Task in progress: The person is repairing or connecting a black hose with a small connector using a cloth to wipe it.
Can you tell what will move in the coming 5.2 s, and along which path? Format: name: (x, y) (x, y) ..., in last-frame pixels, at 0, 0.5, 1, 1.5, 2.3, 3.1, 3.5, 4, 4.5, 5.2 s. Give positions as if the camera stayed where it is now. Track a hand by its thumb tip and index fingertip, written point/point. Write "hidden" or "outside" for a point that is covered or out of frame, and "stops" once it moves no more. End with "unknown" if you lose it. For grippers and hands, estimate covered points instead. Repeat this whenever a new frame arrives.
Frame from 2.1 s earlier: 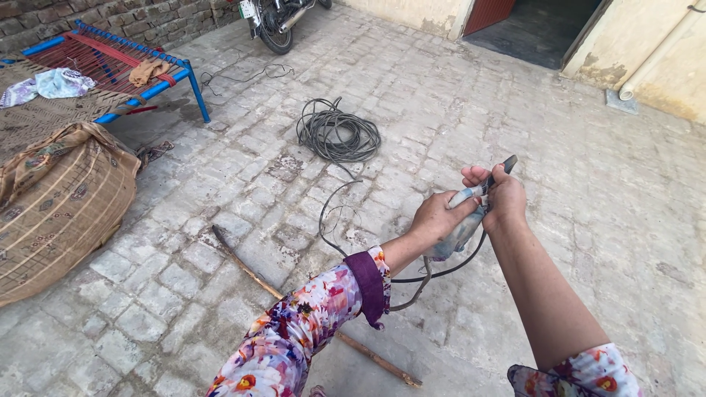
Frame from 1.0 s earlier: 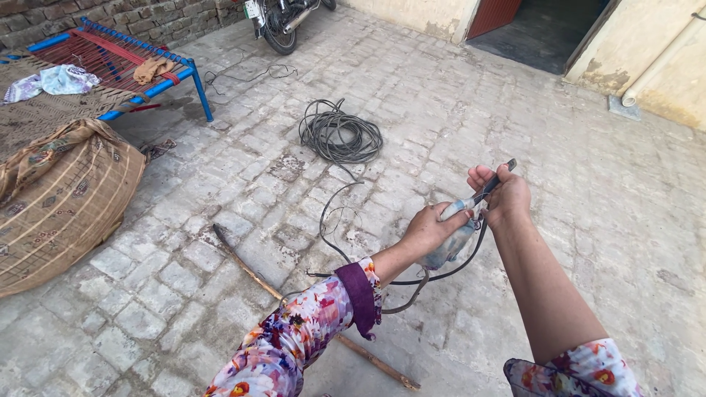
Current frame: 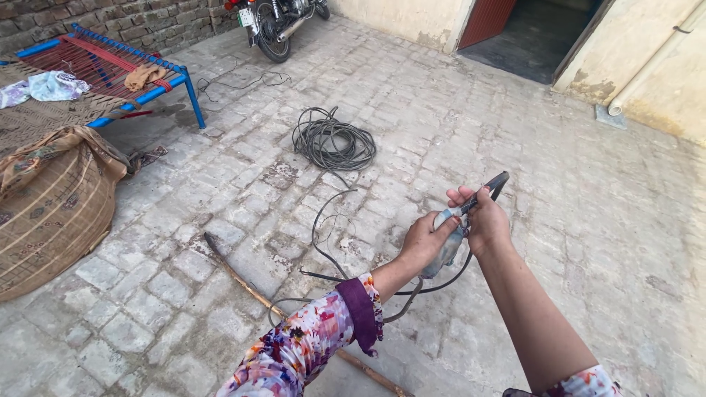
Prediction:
long black hose/cable: (478, 196) (495, 191) (494, 191) (487, 190) (493, 212) (474, 192) (463, 206) (463, 196) (489, 145) (468, 150)
blue-grey cloth rag: (447, 244) (466, 240) (464, 240) (424, 241) (388, 215) (443, 252) (435, 262) (432, 245) (480, 198) (467, 206)
left hand: (456, 218)/(451, 222) (476, 217)/(466, 222) (475, 218)/(466, 220) (420, 214)/(429, 218) (368, 192)/(387, 187) (463, 232)/(463, 237) (448, 239)/(447, 241) (448, 202)/(451, 216) (493, 161)/(490, 174) (474, 170)/(475, 182)
right hand: (484, 189)/(460, 192) (506, 180)/(494, 183) (505, 176)/(489, 181) (506, 180)/(474, 178) (518, 198)/(491, 203) (484, 179)/(461, 190) (471, 197)/(445, 205) (464, 183)/(450, 193) (493, 133)/(487, 135) (469, 138)/(466, 142)

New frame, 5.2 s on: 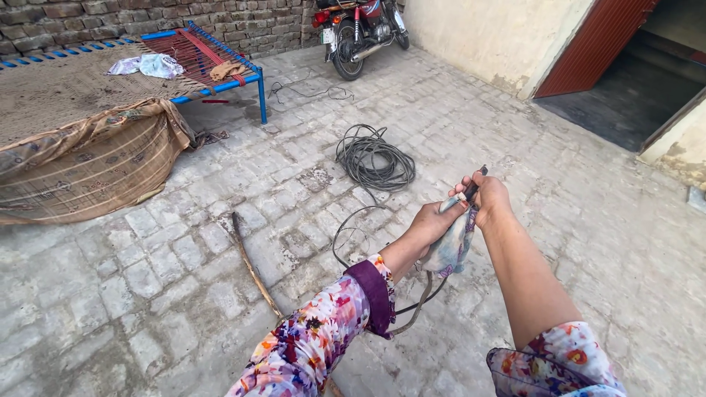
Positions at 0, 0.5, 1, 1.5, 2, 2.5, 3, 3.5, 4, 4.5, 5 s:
long black hose/cable: (473, 185) (457, 188) (451, 186) (437, 192) (449, 213) (459, 211) (461, 206) (459, 204) (460, 205) (446, 213) (463, 283)
blue-grey cloth rag: (451, 238) (436, 239) (423, 241) (406, 238) (403, 252) (408, 250) (417, 248) (415, 247) (413, 250) (396, 258) (388, 295)
left hand: (465, 204)/(466, 217) (445, 204)/(446, 219) (435, 205)/(437, 219) (418, 207)/(424, 212) (424, 226)/(428, 230) (434, 222)/(430, 232) (439, 219)/(436, 226) (436, 219)/(434, 226) (433, 222)/(430, 231) (417, 229)/(418, 239) (414, 280)/(413, 284)
right hand: (477, 174)/(472, 177) (463, 171)/(459, 172) (459, 168)/(451, 171) (438, 201)/(416, 199) (447, 213)/(428, 215) (460, 211)/(459, 210) (471, 198)/(464, 197) (469, 196)/(462, 194) (475, 194)/(467, 194) (459, 212)/(427, 210) (472, 291)/(488, 287)

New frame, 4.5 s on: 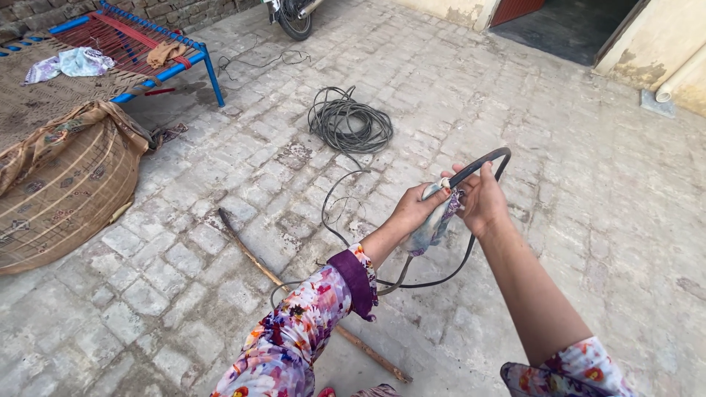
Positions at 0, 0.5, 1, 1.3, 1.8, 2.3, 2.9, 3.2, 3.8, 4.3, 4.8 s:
long black hose/cable: (472, 168) (497, 231) (467, 276) (486, 294) (488, 337) (472, 334) (475, 337) (467, 336) (468, 336) (478, 329) (464, 330)
blue-grey cloth rag: (431, 222) (426, 258) (432, 272) (453, 316) (469, 323) (462, 306) (467, 303) (465, 298) (465, 301) (452, 329) (453, 315)
left hand: (448, 190)/(449, 199) (450, 239)/(447, 243) (445, 249)/(448, 253) (424, 277)/(448, 287) (463, 287)/(473, 293) (459, 275)/(469, 281) (466, 271)/(474, 277) (464, 267)/(469, 273) (466, 272)/(473, 278) (467, 299)/(471, 312) (445, 330)/(466, 300)
right hand: (486, 164)/(451, 169) (509, 237)/(523, 230) (474, 270)/(482, 292) (495, 294)/(495, 311) (480, 331)/(481, 339) (472, 330)/(475, 340) (468, 339)/(473, 352) (463, 339)/(468, 353) (466, 343)/(472, 358) (481, 325)/(481, 338) (451, 334)/(461, 328)

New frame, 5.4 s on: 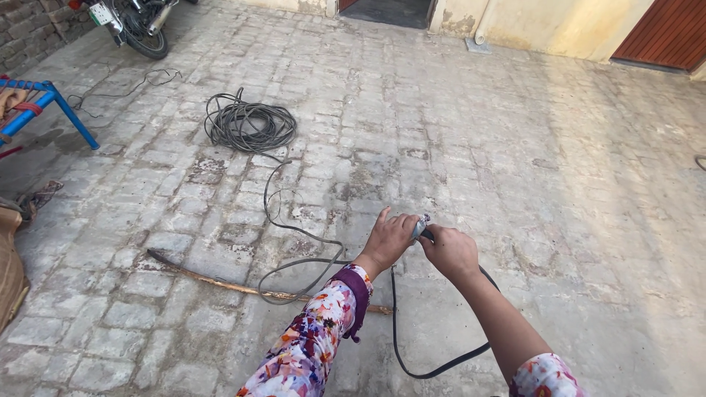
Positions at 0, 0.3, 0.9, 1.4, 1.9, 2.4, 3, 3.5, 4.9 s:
long black hose/cable: (428, 234) (428, 235) (428, 234) (430, 231) (433, 230) (433, 231) (465, 200) (462, 181) (493, 141)
blue-grey cloth rag: (419, 227) (418, 227) (416, 226) (412, 222) (409, 222) (401, 224) (411, 207) (431, 198) (465, 196)
left hand: (415, 240)/(417, 216) (414, 238)/(415, 218) (413, 236)/(412, 216) (410, 233)/(409, 213) (408, 233)/(405, 213) (402, 235)/(397, 215) (423, 209)/(406, 200) (446, 197)/(424, 194) (487, 170)/(470, 175)
right hand: (420, 239)/(428, 234) (419, 239)/(426, 236) (420, 239)/(427, 235) (425, 238)/(431, 234) (428, 238)/(434, 233) (431, 240)/(437, 234) (458, 208)/(487, 216) (472, 170)/(464, 176) (503, 124)/(500, 126)

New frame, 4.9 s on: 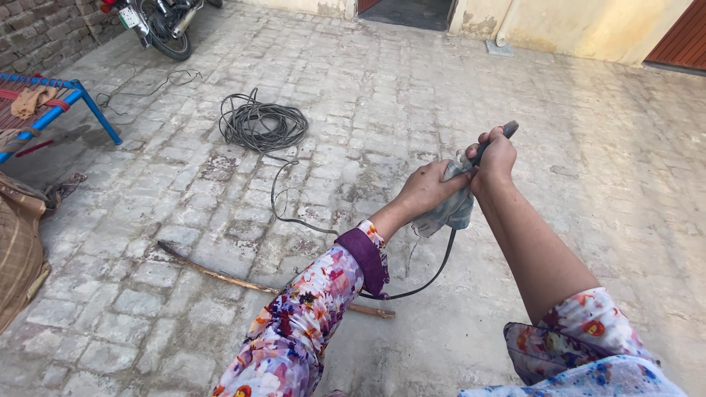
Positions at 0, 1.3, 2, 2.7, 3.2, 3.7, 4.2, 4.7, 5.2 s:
long black hose/cable: (485, 147) (480, 172) (469, 160) (451, 186) (458, 184) (490, 178) (486, 179) (488, 179) (489, 184)
blue-grey cloth rag: (451, 202) (438, 217) (421, 206) (419, 209) (427, 208) (439, 220) (436, 222) (434, 225) (431, 229)
left hand: (473, 176)/(458, 181) (452, 215)/(450, 208) (428, 207)/(426, 196) (429, 206)/(424, 197) (434, 203)/(426, 191) (465, 201)/(457, 202) (461, 209)/(454, 203) (458, 215)/(451, 215) (456, 218)/(449, 218)
right hand: (497, 129)/(493, 131) (498, 148)/(497, 147) (492, 138)/(468, 148) (448, 189)/(431, 190) (473, 171)/(446, 176) (512, 164)/(489, 171) (506, 161)/(493, 164) (509, 158)/(491, 167) (512, 163)/(495, 171)

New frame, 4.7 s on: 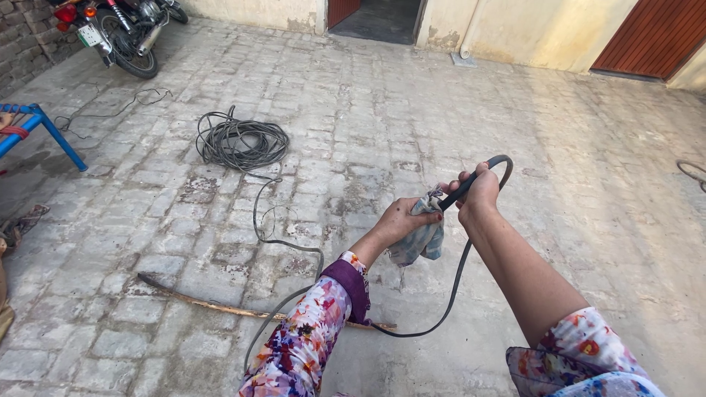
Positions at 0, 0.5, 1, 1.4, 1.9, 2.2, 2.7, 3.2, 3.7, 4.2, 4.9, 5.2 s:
long black hose/cable: (467, 183) (467, 187) (462, 193) (462, 196) (467, 199) (467, 193) (459, 193) (475, 172) (488, 166) (472, 186) (467, 190) (465, 192)
blue-grey cloth rag: (420, 230) (418, 234) (411, 240) (408, 243) (400, 247) (401, 237) (419, 216) (447, 195) (454, 208) (443, 220) (440, 225) (437, 225)
left hand: (442, 219)/(435, 219) (441, 222)/(433, 223) (432, 229)/(426, 229) (427, 233)/(423, 233) (418, 240)/(414, 239) (416, 232)/(410, 231) (433, 210)/(423, 208) (468, 186)/(452, 185) (481, 183)/(470, 188) (468, 204)/(456, 201) (462, 212)/(447, 208) (459, 215)/(442, 211)
right hand: (484, 162)/(468, 172) (487, 166)/(472, 175) (487, 169)/(470, 178) (489, 171)/(476, 179) (496, 174)/(484, 181) (496, 169)/(474, 179) (453, 189)/(429, 194) (498, 154)/(465, 167) (520, 135)/(482, 165) (505, 157)/(475, 175) (501, 164)/(468, 186) (503, 165)/(470, 183)

